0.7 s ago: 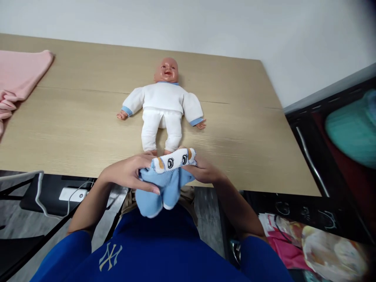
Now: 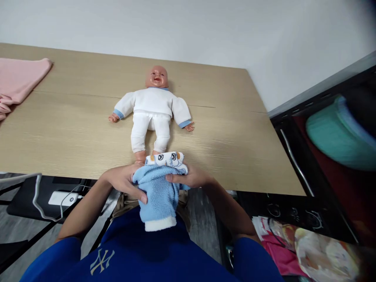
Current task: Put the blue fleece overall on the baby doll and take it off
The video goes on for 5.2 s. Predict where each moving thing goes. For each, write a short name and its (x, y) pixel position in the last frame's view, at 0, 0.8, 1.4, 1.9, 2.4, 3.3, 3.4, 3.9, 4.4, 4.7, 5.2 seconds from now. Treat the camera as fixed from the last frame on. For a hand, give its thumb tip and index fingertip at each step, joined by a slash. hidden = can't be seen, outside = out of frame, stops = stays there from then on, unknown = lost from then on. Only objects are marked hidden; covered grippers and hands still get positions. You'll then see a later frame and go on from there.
blue fleece overall: (160, 188) (178, 179) (157, 168) (144, 167) (145, 166) (145, 159) (145, 157) (147, 154) (154, 154) (155, 153) (156, 151)
left hand: (148, 206)/(153, 196) (174, 201)/(177, 178) (144, 167)/(147, 160) (136, 168)/(134, 161) (135, 163)/(133, 157) (130, 157)/(131, 148) (130, 155)/(131, 148) (129, 151)/(131, 145) (149, 137)/(148, 130) (158, 139)/(151, 136) (155, 153)/(156, 149)
right hand: (163, 180)/(155, 171) (188, 193)/(174, 183) (158, 167)/(156, 164) (146, 165)/(145, 161) (150, 165)/(146, 155) (148, 160)/(148, 148) (148, 156)/(147, 148) (151, 153)/(150, 143) (163, 151)/(164, 138) (165, 152)/(163, 144) (168, 147)/(159, 142)

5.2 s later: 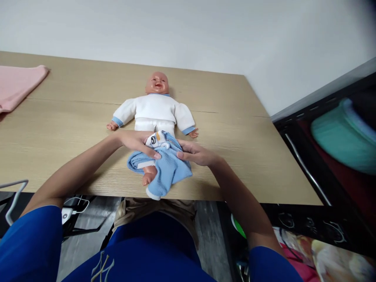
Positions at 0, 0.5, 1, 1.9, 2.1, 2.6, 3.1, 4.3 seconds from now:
blue fleece overall: (162, 163) (164, 167) (162, 159) (165, 156) (168, 157) (168, 162) (168, 169) (168, 166)
left hand: (161, 166)/(161, 160) (150, 180)/(153, 175) (162, 156)/(158, 158) (169, 171)/(164, 166) (167, 170)/(162, 166) (162, 167)/(162, 164) (163, 162)/(167, 155) (167, 165)/(167, 154)
right hand: (175, 158)/(163, 151) (178, 173)/(180, 170) (174, 159)/(167, 159) (162, 172)/(164, 158) (168, 166)/(170, 154) (165, 171)/(168, 164) (165, 177)/(168, 173) (175, 168)/(181, 155)

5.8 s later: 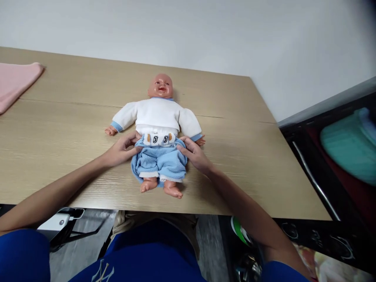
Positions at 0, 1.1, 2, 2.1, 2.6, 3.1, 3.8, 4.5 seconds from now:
blue fleece overall: (160, 158) (156, 149) (157, 142) (157, 144) (157, 144) (155, 140) (155, 141) (153, 143)
left hand: (144, 147)/(139, 146) (140, 133)/(135, 134) (144, 115)/(139, 120) (140, 120)/(136, 123) (137, 126)/(135, 126) (136, 118)/(136, 120) (135, 115)/(136, 120) unknown
right hand: (176, 146)/(176, 145) (173, 134)/(176, 138) (172, 118)/(175, 125) (175, 123)/(178, 130) (176, 133)/(178, 133) (178, 128)/(173, 127) (180, 125)/(175, 127) (179, 134)/(171, 128)

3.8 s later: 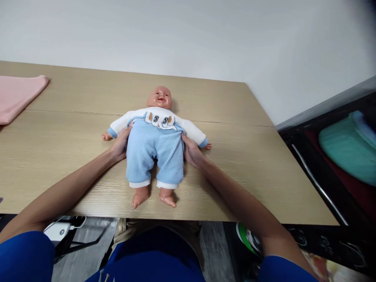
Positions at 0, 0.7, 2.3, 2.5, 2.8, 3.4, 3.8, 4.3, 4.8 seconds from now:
blue fleece overall: (156, 147) (154, 150) (163, 151) (164, 152) (160, 151) (158, 152) (157, 154) (156, 154) (154, 156)
baby doll: (157, 133) (156, 135) (163, 137) (163, 137) (161, 137) (158, 140) (158, 140) (162, 143) (159, 145)
right hand: (179, 132)/(175, 134) (179, 140)/(171, 134) (181, 129)/(178, 133) (182, 130)/(179, 135) (185, 129)/(180, 129) (182, 130)/(182, 132) (157, 118)/(153, 113) (127, 122)/(124, 123) (139, 114)/(127, 111)

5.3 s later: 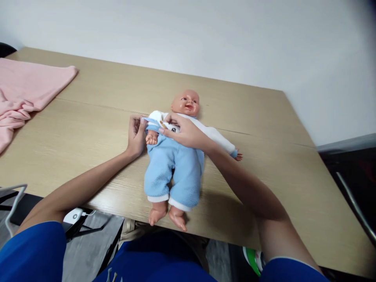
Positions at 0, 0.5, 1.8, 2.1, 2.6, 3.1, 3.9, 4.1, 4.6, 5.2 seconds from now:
blue fleece overall: (174, 161) (174, 157) (180, 160) (180, 160) (180, 159) (182, 156) (180, 158) (182, 157) (178, 159) (177, 158)
left hand: (144, 119)/(143, 121) (151, 116)/(146, 120) (164, 127)/(162, 122) (162, 130)/(164, 121) (161, 127)/(159, 118) (188, 122)/(190, 117) (212, 141)/(208, 144) (215, 138)/(211, 140) (211, 131)/(206, 129) (208, 124)/(206, 121)
right hand: (159, 130)/(165, 127) (165, 121)/(169, 115) (186, 121)/(190, 124) (187, 120)/(193, 127) (201, 129)/(206, 134) (228, 161)/(235, 150) (210, 141)/(206, 134) (203, 147)/(201, 134) (222, 134)/(211, 140) (218, 122)/(210, 129)

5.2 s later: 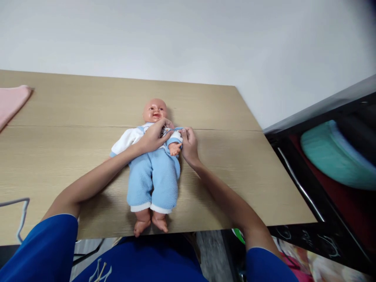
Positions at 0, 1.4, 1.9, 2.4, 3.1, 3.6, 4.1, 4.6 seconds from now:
left hand: (173, 132)/(172, 129) (169, 126)/(167, 125) (166, 125)/(165, 124) (165, 125)/(165, 124) (165, 130)/(167, 128) (175, 139)/(174, 135) (184, 162)/(182, 144) (188, 188)/(189, 166)

